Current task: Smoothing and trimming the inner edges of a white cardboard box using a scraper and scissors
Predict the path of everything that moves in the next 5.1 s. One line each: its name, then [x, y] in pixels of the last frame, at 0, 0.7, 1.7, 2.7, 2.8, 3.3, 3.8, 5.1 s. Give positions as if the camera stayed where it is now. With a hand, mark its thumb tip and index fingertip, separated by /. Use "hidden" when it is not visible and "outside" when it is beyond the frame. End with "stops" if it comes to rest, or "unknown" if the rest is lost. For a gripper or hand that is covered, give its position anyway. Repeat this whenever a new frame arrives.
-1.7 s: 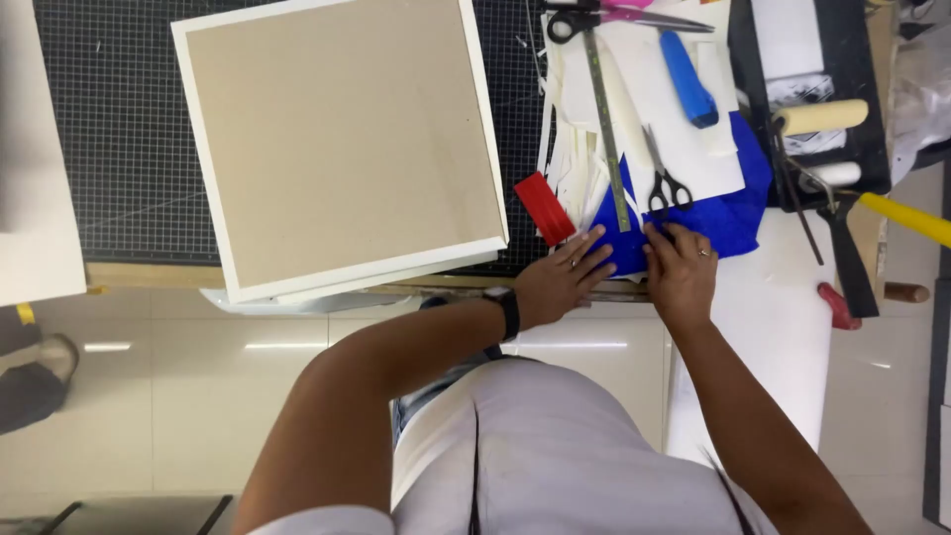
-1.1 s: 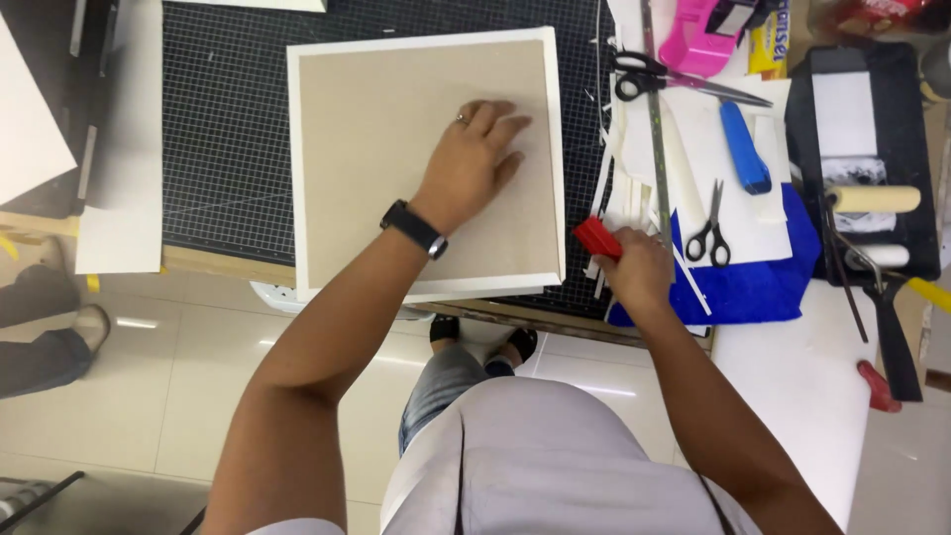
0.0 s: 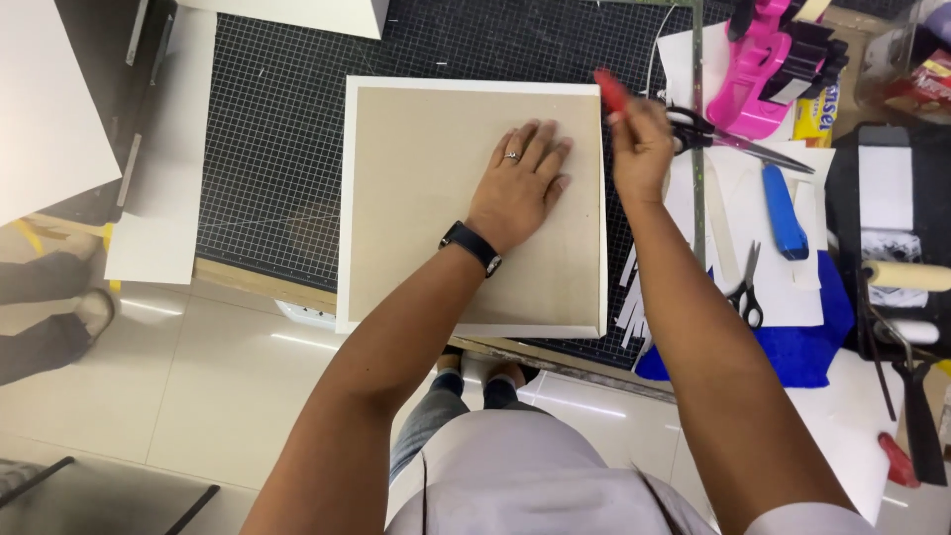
square cardboard box with white border: [474, 205] [477, 201] [512, 232] [514, 225] stops
red plastic scraper: [611, 92] [588, 371] [681, 151] [676, 154] [670, 172] [699, 165] [627, 168] [565, 127]
left hand: [566, 178]/[569, 141] [468, 116]/[466, 50] [596, 211]/[616, 130] [604, 188]/[609, 140] [605, 187]/[609, 139] [603, 189]/[609, 140] [603, 190]/[605, 143] [561, 181]/[546, 71]
right hand: [619, 113]/[614, 99] [590, 374]/[597, 351] [693, 169]/[688, 147] [701, 176]/[683, 159] [692, 196]/[677, 175] [692, 181]/[701, 165] [649, 189]/[631, 163] [587, 152]/[572, 125]

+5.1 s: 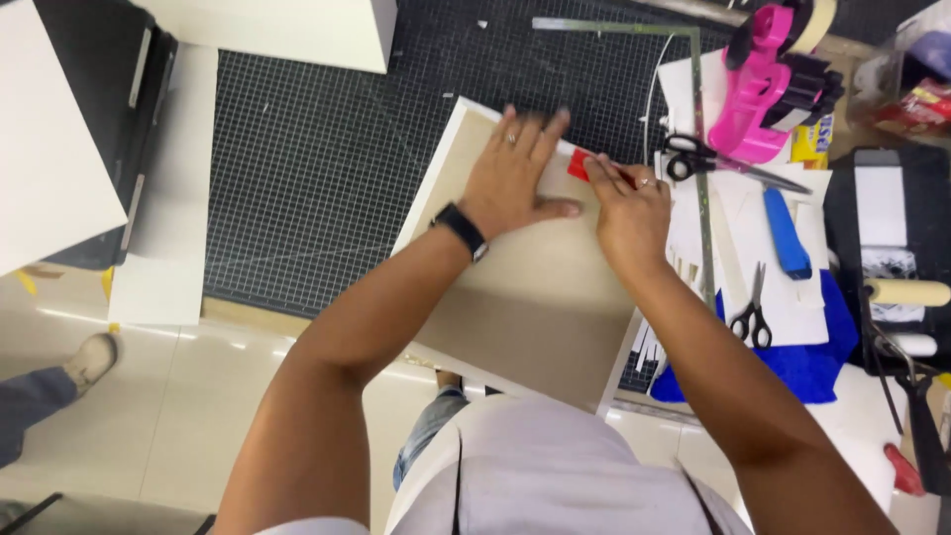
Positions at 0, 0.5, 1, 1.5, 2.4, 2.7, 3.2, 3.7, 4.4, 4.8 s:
square cardboard box with white border: [528, 256] [534, 258] [528, 250] [518, 248] [513, 251] [512, 254] [512, 252] [516, 248] [437, 247] [436, 244]
red plastic scraper: [582, 165] [562, 163] [540, 116] [498, 119] [462, 94] [461, 95] [455, 100] [618, 136] [572, 256] [544, 204]
left hand: [580, 217]/[564, 113] [555, 203]/[532, 134] [528, 194]/[460, 100] [513, 191]/[429, 102] [514, 193]/[423, 100] [513, 198]/[422, 103] [516, 195]/[424, 100] [445, 393]/[504, 293] [504, 136]/[487, 101] [498, 135]/[484, 99]
right hand: [604, 187]/[587, 161] [589, 179]/[568, 161] [570, 127]/[549, 110] [512, 151]/[507, 115] [486, 103]/[468, 88] [485, 102]/[466, 87] [477, 105]/[459, 96] [631, 143]/[625, 125] [593, 257]/[576, 240] [572, 211]/[543, 183]

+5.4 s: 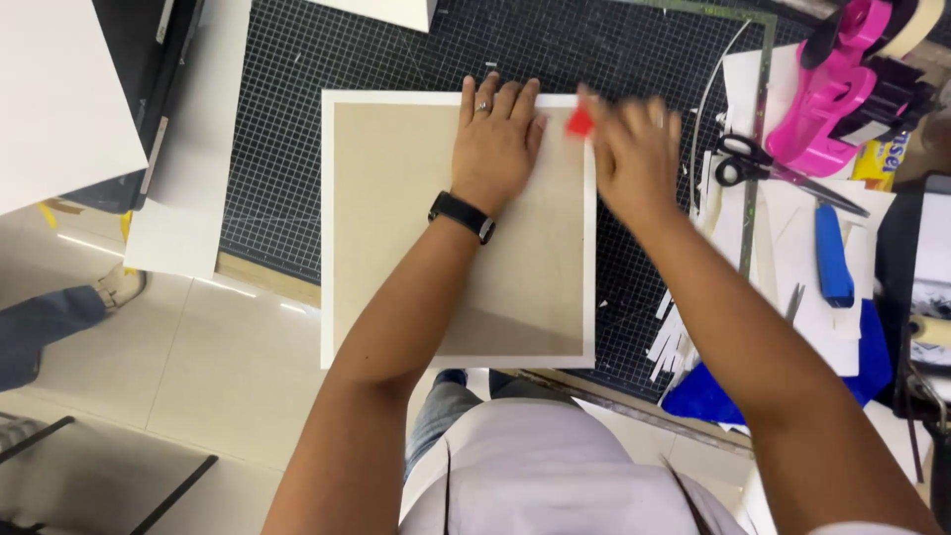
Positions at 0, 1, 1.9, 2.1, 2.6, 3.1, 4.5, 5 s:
red plastic scraper: [581, 120] [606, 86] [587, 99] [592, 93] [602, 114] [603, 82] [621, 365] [618, 400]
right hand: [605, 131]/[581, 89] [625, 92]/[607, 80] [629, 121]/[592, 89] [621, 97]/[598, 84] [605, 137]/[606, 100] [631, 104]/[613, 75] [619, 378]/[624, 364] [622, 414]/[630, 410]

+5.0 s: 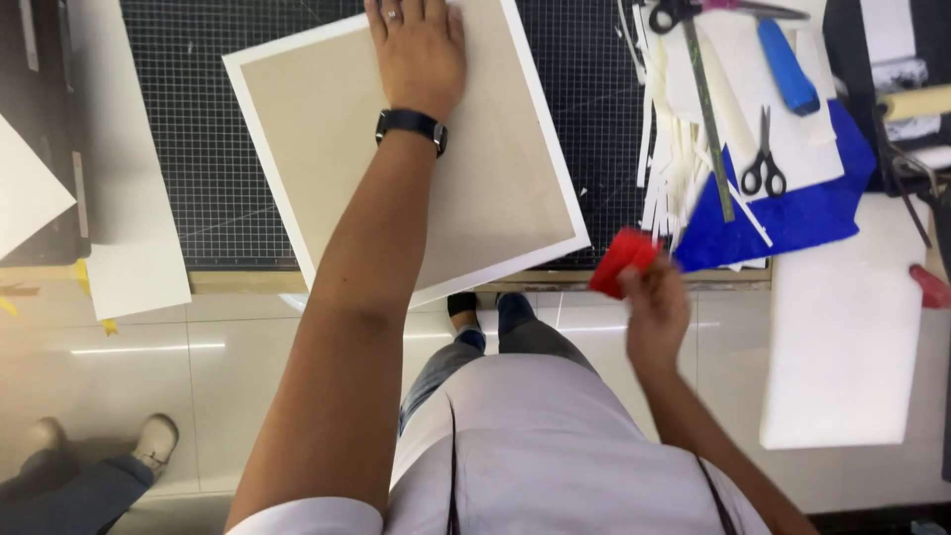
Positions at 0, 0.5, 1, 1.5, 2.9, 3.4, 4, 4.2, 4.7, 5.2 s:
square cardboard box with white border: [410, 153] [408, 154] [407, 154] [405, 151] [403, 147] [403, 146] [402, 149] [402, 149] [391, 135] [412, 128]
red plastic scraper: [623, 263] [612, 191] [602, 194] [582, 122] [544, 26] [572, 80] [543, 1] outside outside [603, 50]
left hand: [452, 10]/outside [450, 12]/outside [450, 12]/outside [446, 3]/outside [447, 2]/outside outside [446, 1]/outside [448, 1]/outside [482, 294]/[488, 137] [204, 148]/[239, 67]
right hand: [631, 275]/[637, 268] [602, 197]/[618, 186] [592, 203]/[608, 188] [573, 134]/[591, 125] [535, 40]/[554, 30] [562, 88]/[579, 78] [533, 9]/[548, 2] outside outside [602, 56]/[591, 49]

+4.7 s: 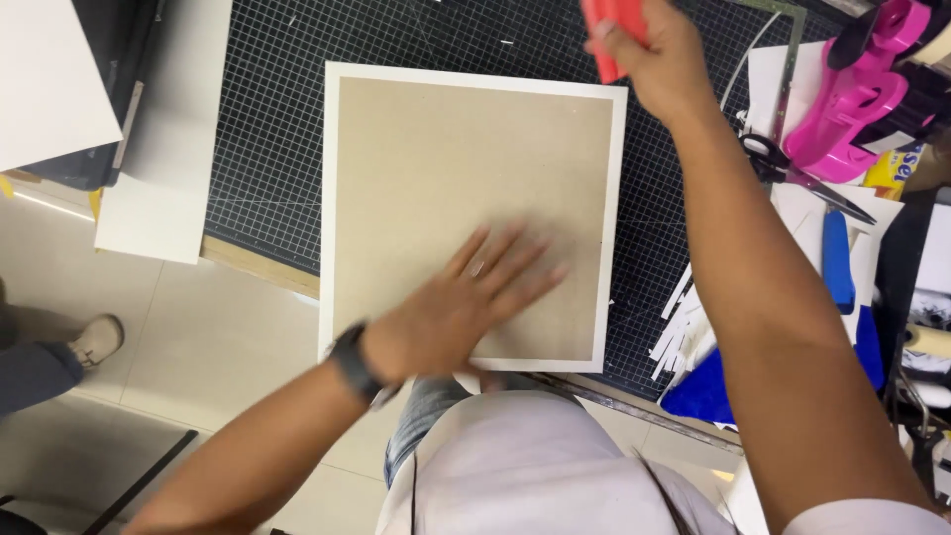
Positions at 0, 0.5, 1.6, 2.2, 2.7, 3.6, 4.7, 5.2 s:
square cardboard box with white border: [468, 220] [489, 218] [491, 225] [491, 223] [490, 224] [489, 215] [484, 217] [486, 225]
red plastic scraper: [614, 30] [693, 215] [629, 82] [648, 78] [640, 80] [684, 326] [671, 158] [566, 28]
left hand: [492, 396]/[563, 272] [282, 167]/[351, 109] [586, 116]/[580, 62] [586, 115]/[580, 63] [584, 115]/[578, 63] [584, 115]/[582, 72] [581, 115]/[575, 65] [480, 402]/[591, 316]
right hand: [605, 23]/[601, 10] [692, 223]/[682, 205] [658, 105]/[647, 73] [648, 106]/[657, 67] [648, 102]/[650, 70] [668, 330]/[673, 328] [654, 165]/[671, 175] [558, 43]/[572, 9]

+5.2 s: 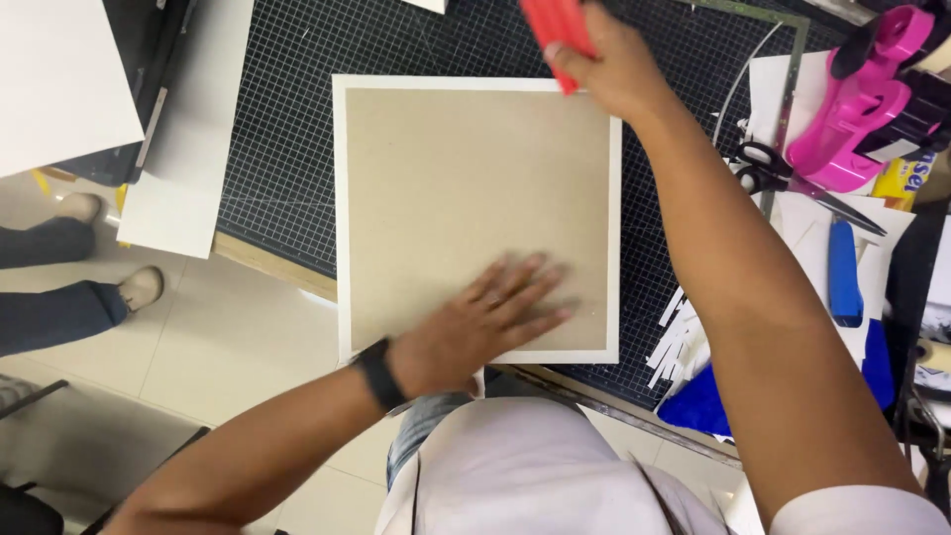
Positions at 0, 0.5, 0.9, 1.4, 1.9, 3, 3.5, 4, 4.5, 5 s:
square cardboard box with white border: [477, 220] [509, 223] [504, 223] [503, 222] [504, 215] [499, 213] [501, 226] [516, 199] [511, 203] [508, 206]
red plastic scraper: [559, 33] [704, 236] [645, 246] [642, 218] [696, 326] [685, 248] [667, 38] [707, 191] [656, 229] [669, 82]
left hand: [470, 395]/[575, 308] [324, 158]/[399, 114] [609, 121]/[597, 68] [608, 122]/[598, 72] [605, 120]/[596, 77] [603, 118]/[593, 75] [616, 267]/[631, 188] [355, 226]/[439, 172] [616, 108]/[603, 54] [611, 109]/[604, 56]
right hand: [550, 46]/[565, 15] [701, 237]/[694, 229] [664, 250]/[664, 232] [678, 236]/[657, 200] [678, 331]/[685, 319] [666, 248]/[683, 250] [665, 2]/outside [702, 189]/[692, 192] [674, 237]/[675, 222] [686, 105]/[687, 75]

